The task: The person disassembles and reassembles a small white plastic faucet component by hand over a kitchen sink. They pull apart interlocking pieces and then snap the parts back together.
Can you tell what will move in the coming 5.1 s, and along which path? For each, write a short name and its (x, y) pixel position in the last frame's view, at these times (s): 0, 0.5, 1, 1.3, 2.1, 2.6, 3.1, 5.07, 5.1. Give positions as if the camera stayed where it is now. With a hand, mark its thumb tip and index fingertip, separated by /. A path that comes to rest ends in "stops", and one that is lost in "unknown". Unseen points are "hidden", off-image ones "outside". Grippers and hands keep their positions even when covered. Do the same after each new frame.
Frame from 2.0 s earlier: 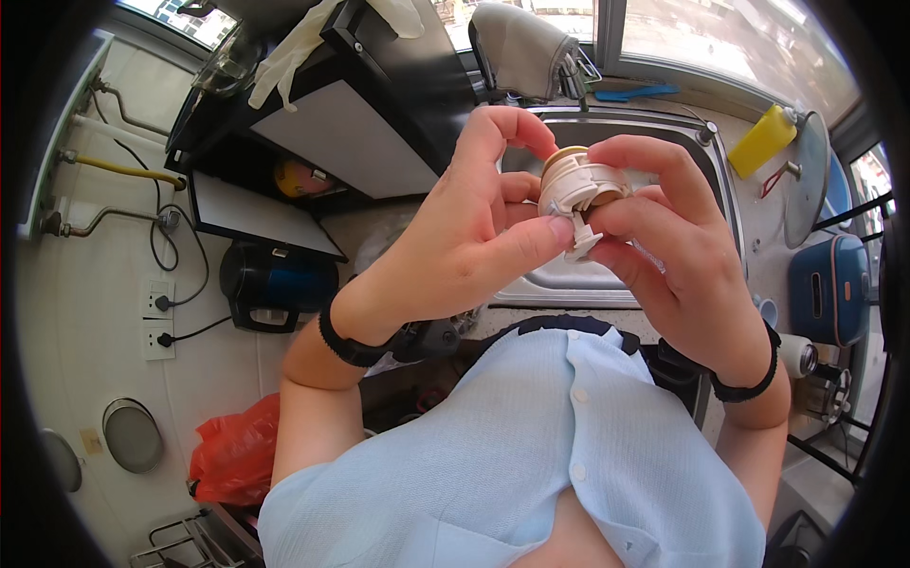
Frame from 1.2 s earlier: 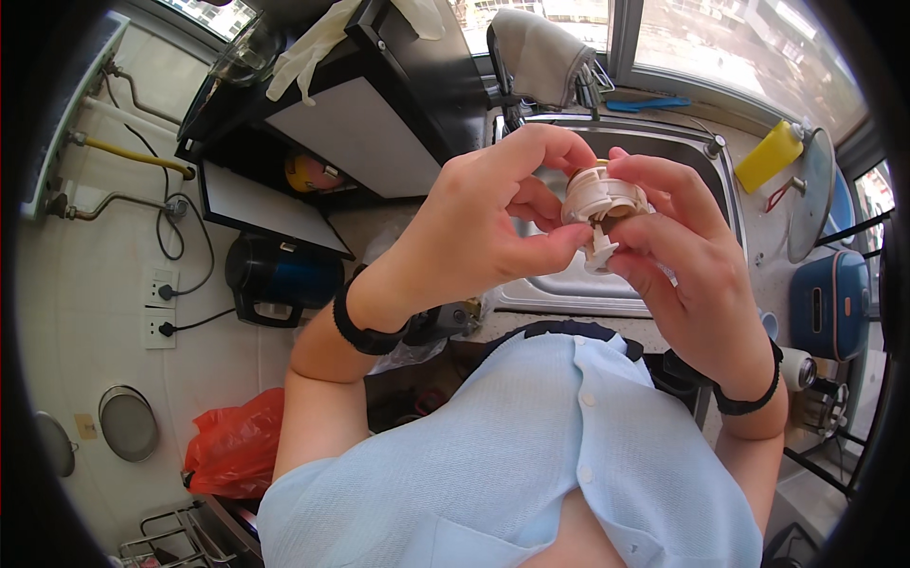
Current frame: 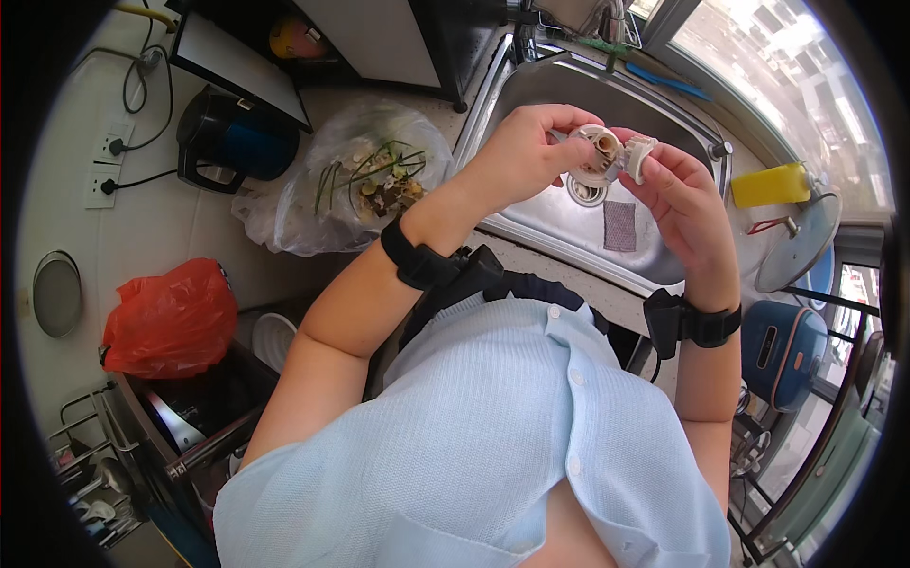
round white plastic housing: (596, 153) (633, 155) (651, 133) (639, 128) (666, 126) (667, 128) (665, 121) (667, 150) (662, 152)
white pronged plastic cap: (638, 158) (672, 176) (661, 169) (648, 163) (661, 154) (659, 149) (657, 148) (662, 177) (658, 180)
left hand: (589, 150)/(599, 134) (642, 158)/(633, 131) (661, 127)/(653, 110) (650, 119)/(639, 105) (659, 112)/(653, 101) (671, 120)/(662, 104) (658, 115)/(660, 98) (633, 151)/(655, 127) (625, 154)/(653, 129)
right hand: (648, 157)/(622, 143) (678, 178)/(662, 179) (666, 176)/(656, 167) (651, 172)/(644, 162) (662, 166)/(659, 157) (660, 161)/(659, 155) (660, 160)/(663, 151) (671, 194)/(678, 182) (669, 196)/(675, 183)

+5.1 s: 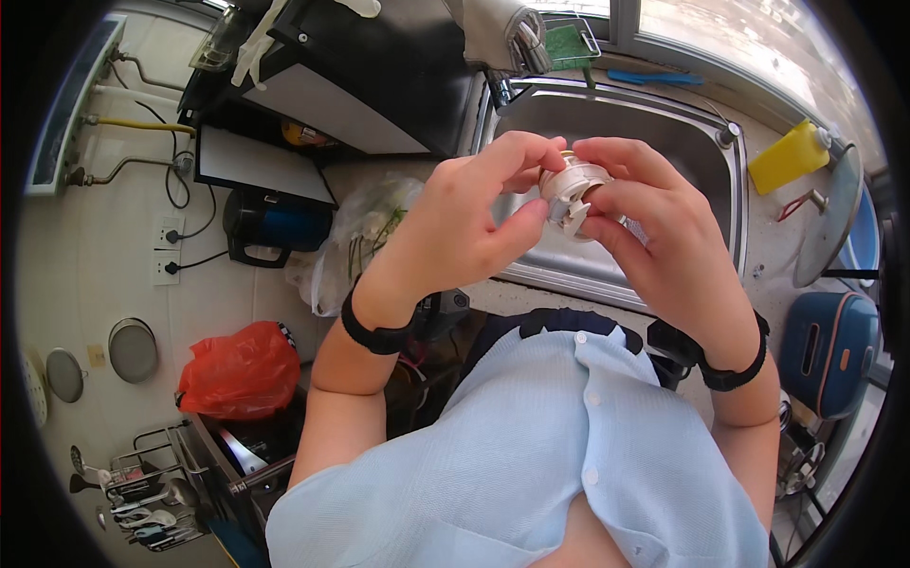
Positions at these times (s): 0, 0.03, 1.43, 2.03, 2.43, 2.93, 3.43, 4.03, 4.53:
round white plastic housing: (574, 185) (571, 188) (559, 201) (559, 199) (558, 201) (561, 210) (551, 196) (618, 244) (616, 188)
white pronged plastic cap: (574, 216) (572, 219) (571, 234) (577, 231) (570, 234) (573, 220) (584, 270) (650, 347) (643, 315)
left hand: (533, 201)/(556, 164) (529, 205)/(558, 165) (546, 228)/(559, 184) (551, 217)/(563, 180) (542, 219)/(559, 191) (543, 209)/(567, 191) (551, 185)/(570, 180) (585, 220)/(617, 216) (592, 211)/(598, 189)
right hand: (592, 230)/(595, 215) (591, 232)/(593, 217) (591, 243)/(598, 228) (590, 237)/(595, 225) (581, 239)/(586, 227) (574, 227)/(578, 215) (590, 275)/(592, 262) (626, 342)/(623, 326) (627, 315)/(623, 292)

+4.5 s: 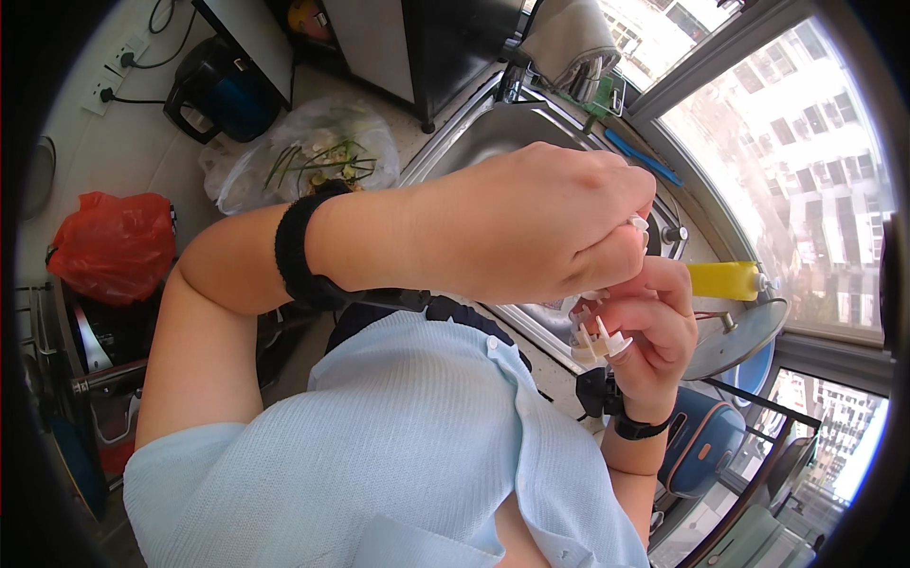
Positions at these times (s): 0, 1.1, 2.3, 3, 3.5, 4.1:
round white plastic housing: (636, 234) (638, 260) (640, 256) (637, 270) (638, 266) (631, 271)
white pronged plastic cap: (601, 345) (602, 365) (585, 360) (599, 376) (613, 386) (669, 350)
left hand: (616, 242)/(618, 227) (615, 235)/(641, 223) (617, 250)/(645, 231) (615, 250)/(645, 238) (614, 248)/(645, 230) (615, 245)/(634, 231)
right hand: (588, 339)/(589, 319) (581, 346)/(588, 335) (577, 347)/(580, 337) (583, 352)/(590, 351) (595, 356)/(600, 361) (649, 347)/(652, 321)

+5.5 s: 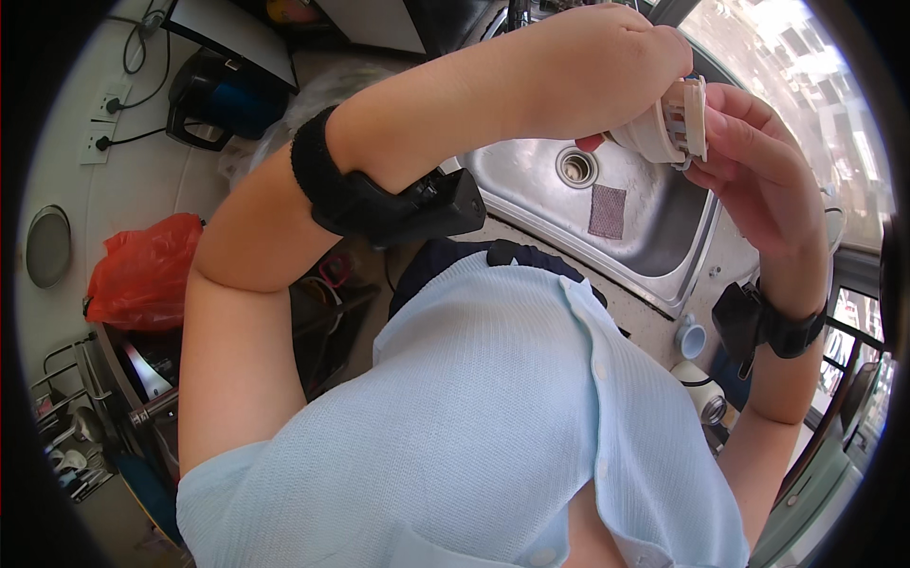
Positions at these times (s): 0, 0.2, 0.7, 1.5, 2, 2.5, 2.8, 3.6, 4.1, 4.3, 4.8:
round white plastic housing: (654, 128) (658, 139) (650, 135) (610, 113) (618, 108) (599, 113) (591, 122) (599, 140) stops
white pronged plastic cap: (694, 121) (692, 129) (681, 129) (631, 130) (632, 127) (610, 138) (595, 144) (617, 161) (612, 163) stops
left hand: (675, 79)/(659, 107) (683, 79)/(659, 98) (677, 80)/(654, 124) (624, 83)/(613, 81) (626, 80)/(618, 72) (571, 118)/(596, 93) (572, 129)/(592, 104) (590, 143)/(595, 118) (587, 146)/(598, 124) (580, 134)/(593, 113) (596, 151)/(594, 122)
right hand: (705, 117)/(679, 112) (709, 122)/(689, 123) (695, 136)/(675, 135) (643, 137)/(638, 144) (639, 137)/(644, 145) (628, 147)/(633, 143) (615, 158)/(622, 153) (625, 171)/(633, 168) (626, 176)/(639, 173) (630, 173)/(644, 169) (620, 165)/(627, 162)

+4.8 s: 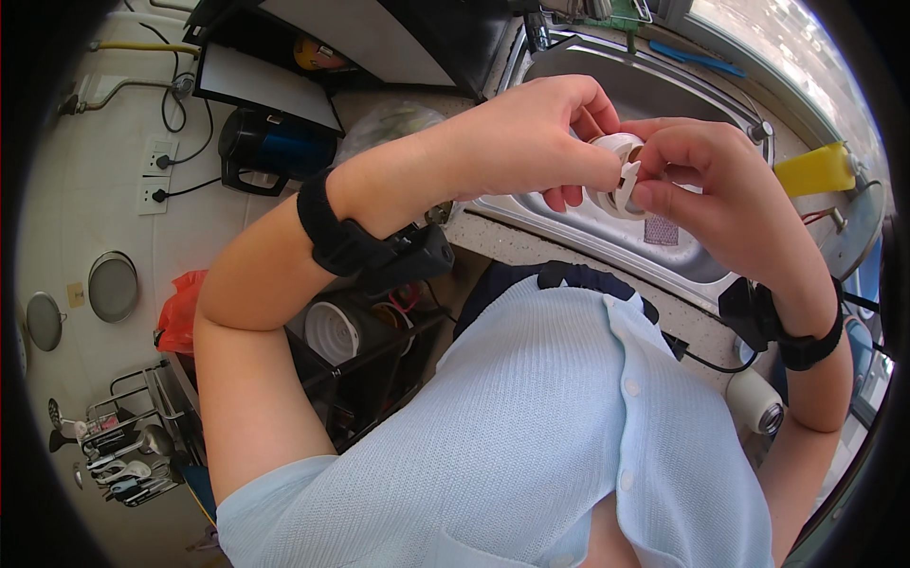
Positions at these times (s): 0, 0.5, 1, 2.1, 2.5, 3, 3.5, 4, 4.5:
white pronged plastic cap: (627, 187) (630, 187) (642, 158) (624, 174) (626, 182) (637, 163) (635, 169) (628, 169) (625, 174)
left hand: (610, 181)/(612, 146) (604, 176)/(609, 143) (622, 165)/(613, 139) (593, 160)/(604, 180) (602, 163)/(592, 156) (610, 155)/(590, 153) (615, 149)/(595, 150) (611, 149)/(592, 149) (610, 156)/(592, 159)
right hand: (638, 190)/(646, 184) (640, 194)/(648, 193) (642, 162)/(640, 165) (623, 176)/(618, 178) (627, 187)/(623, 191) (641, 149)/(620, 158) (637, 161)/(627, 168) (630, 163)/(623, 171) (625, 165)/(615, 174)

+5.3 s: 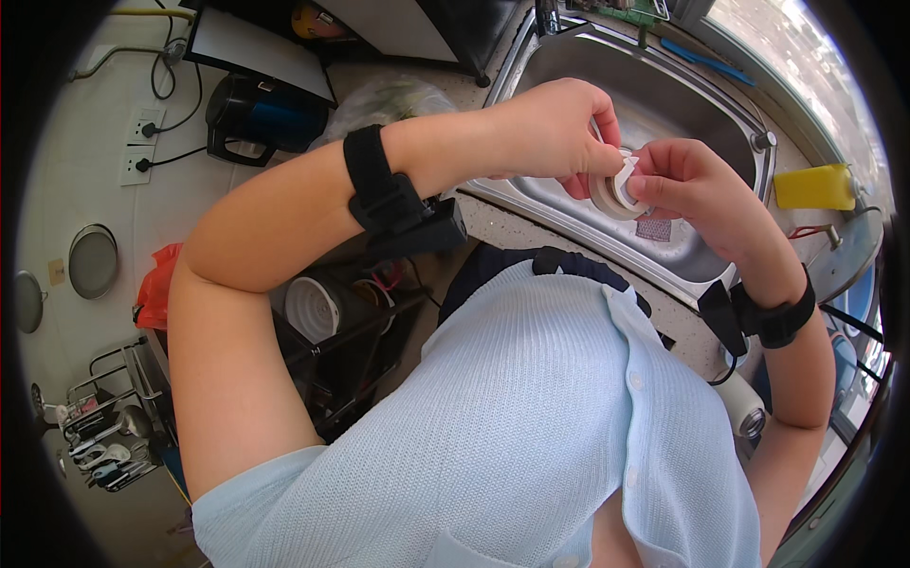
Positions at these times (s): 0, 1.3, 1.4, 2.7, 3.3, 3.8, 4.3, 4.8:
round white plastic housing: (613, 187) (612, 185) (613, 185) (623, 150) (622, 155) (617, 198) (619, 208) (611, 202)
white pronged plastic cap: (626, 183) (624, 180) (624, 180) (635, 155) (638, 161) (633, 198) (632, 207) (621, 204)
left hand: (613, 162)/(601, 156) (616, 160)/(613, 154) (616, 162)/(613, 155) (633, 133)/(643, 124) (609, 118)/(636, 122) (606, 185)/(624, 182) (610, 194)/(622, 194) (608, 199)/(624, 196)
right hand: (628, 182)/(625, 186) (629, 188)/(635, 189) (629, 189)/(636, 191) (640, 162)/(646, 164) (649, 165)/(657, 170) (644, 205)/(655, 207) (645, 215)/(653, 219) (641, 207)/(648, 209)

